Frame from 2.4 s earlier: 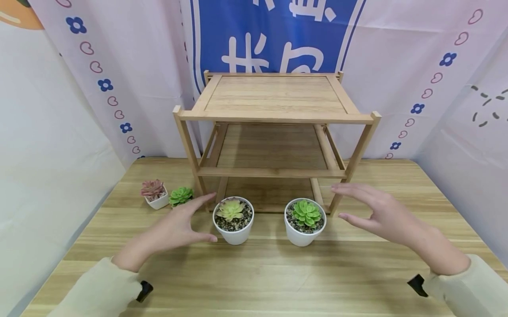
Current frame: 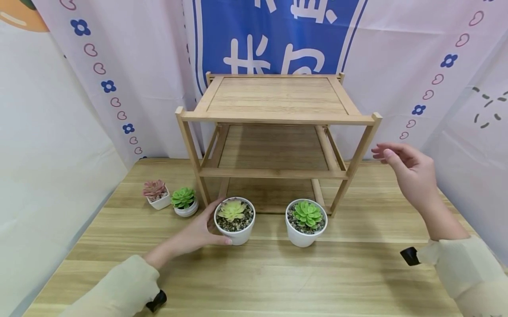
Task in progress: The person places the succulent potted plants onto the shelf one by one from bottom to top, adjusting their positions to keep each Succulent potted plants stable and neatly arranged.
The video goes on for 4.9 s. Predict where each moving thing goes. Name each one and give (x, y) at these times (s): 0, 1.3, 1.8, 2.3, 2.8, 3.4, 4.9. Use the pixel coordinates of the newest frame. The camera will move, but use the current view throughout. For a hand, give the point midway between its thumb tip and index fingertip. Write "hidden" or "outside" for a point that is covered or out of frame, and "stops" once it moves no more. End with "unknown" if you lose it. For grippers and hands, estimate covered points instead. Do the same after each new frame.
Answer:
white round pot with pale yellow-green succulent: (235, 220) (235, 220) (235, 220) (235, 219) (235, 219) (236, 219) (240, 209)
left hand: (221, 217) (227, 215) (227, 216) (227, 216) (227, 217) (228, 216) (232, 204)
right hand: (373, 148) (364, 125) stops

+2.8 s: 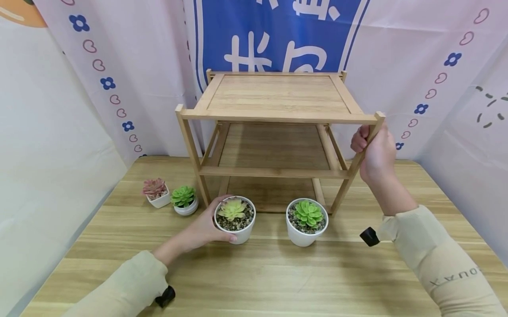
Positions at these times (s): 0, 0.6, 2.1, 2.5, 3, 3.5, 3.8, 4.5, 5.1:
white round pot with pale yellow-green succulent: (235, 218) (236, 218) (240, 208) (241, 204) (240, 199) (242, 196) (241, 194) (241, 190) (242, 188)
left hand: (228, 216) (228, 216) (233, 203) (233, 199) (232, 193) (235, 190) (234, 186) (234, 179) (237, 176)

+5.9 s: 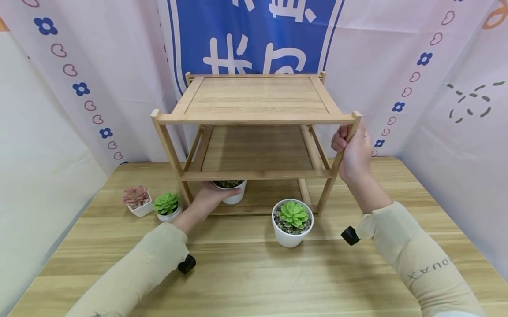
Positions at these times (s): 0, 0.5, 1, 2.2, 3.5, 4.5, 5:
left hand: (225, 179) (224, 177) (223, 177) (218, 180) (209, 189) (222, 191) (237, 196)

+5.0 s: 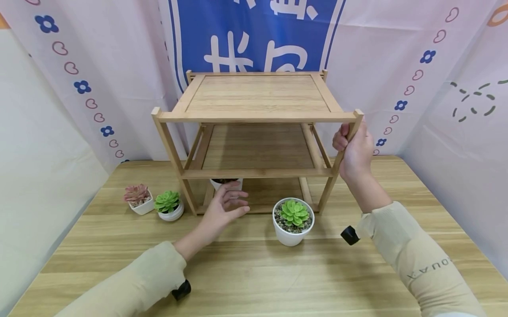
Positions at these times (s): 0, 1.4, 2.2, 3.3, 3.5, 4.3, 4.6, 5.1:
white round pot with bright green succulent: (293, 220) (293, 220) (293, 221) (293, 220) (292, 220) (294, 216) (292, 211) (290, 205)
left hand: (238, 195) (269, 207) (279, 215) (284, 219) (283, 217) (286, 213) (284, 208) (282, 202)

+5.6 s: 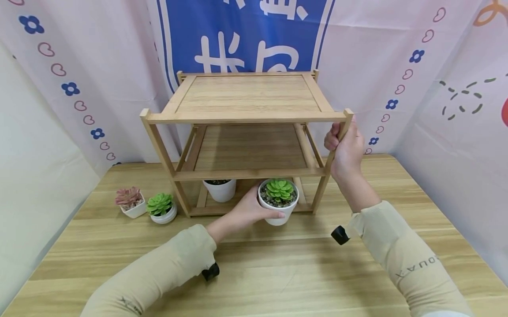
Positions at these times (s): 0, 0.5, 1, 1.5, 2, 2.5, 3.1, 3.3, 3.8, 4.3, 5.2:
white round pot with bright green succulent: (279, 201) (273, 197) (273, 194) (271, 191) stops
left hand: (272, 196) (265, 191) (266, 185) (263, 178) (263, 175) (263, 174) (265, 174) (265, 175) (263, 177) (259, 176) (253, 183)

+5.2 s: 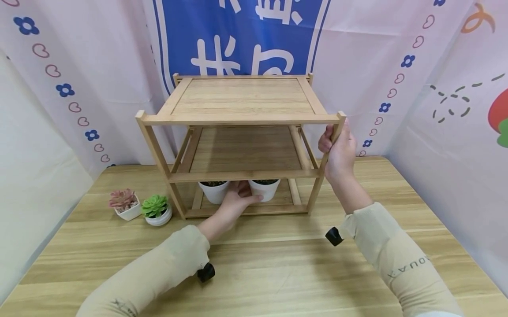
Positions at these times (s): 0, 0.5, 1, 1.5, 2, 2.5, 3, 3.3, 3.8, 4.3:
left hand: (249, 184) (245, 190) (243, 194) (242, 199) (241, 209) (231, 218) (218, 216) (210, 211) (190, 206) (173, 197)

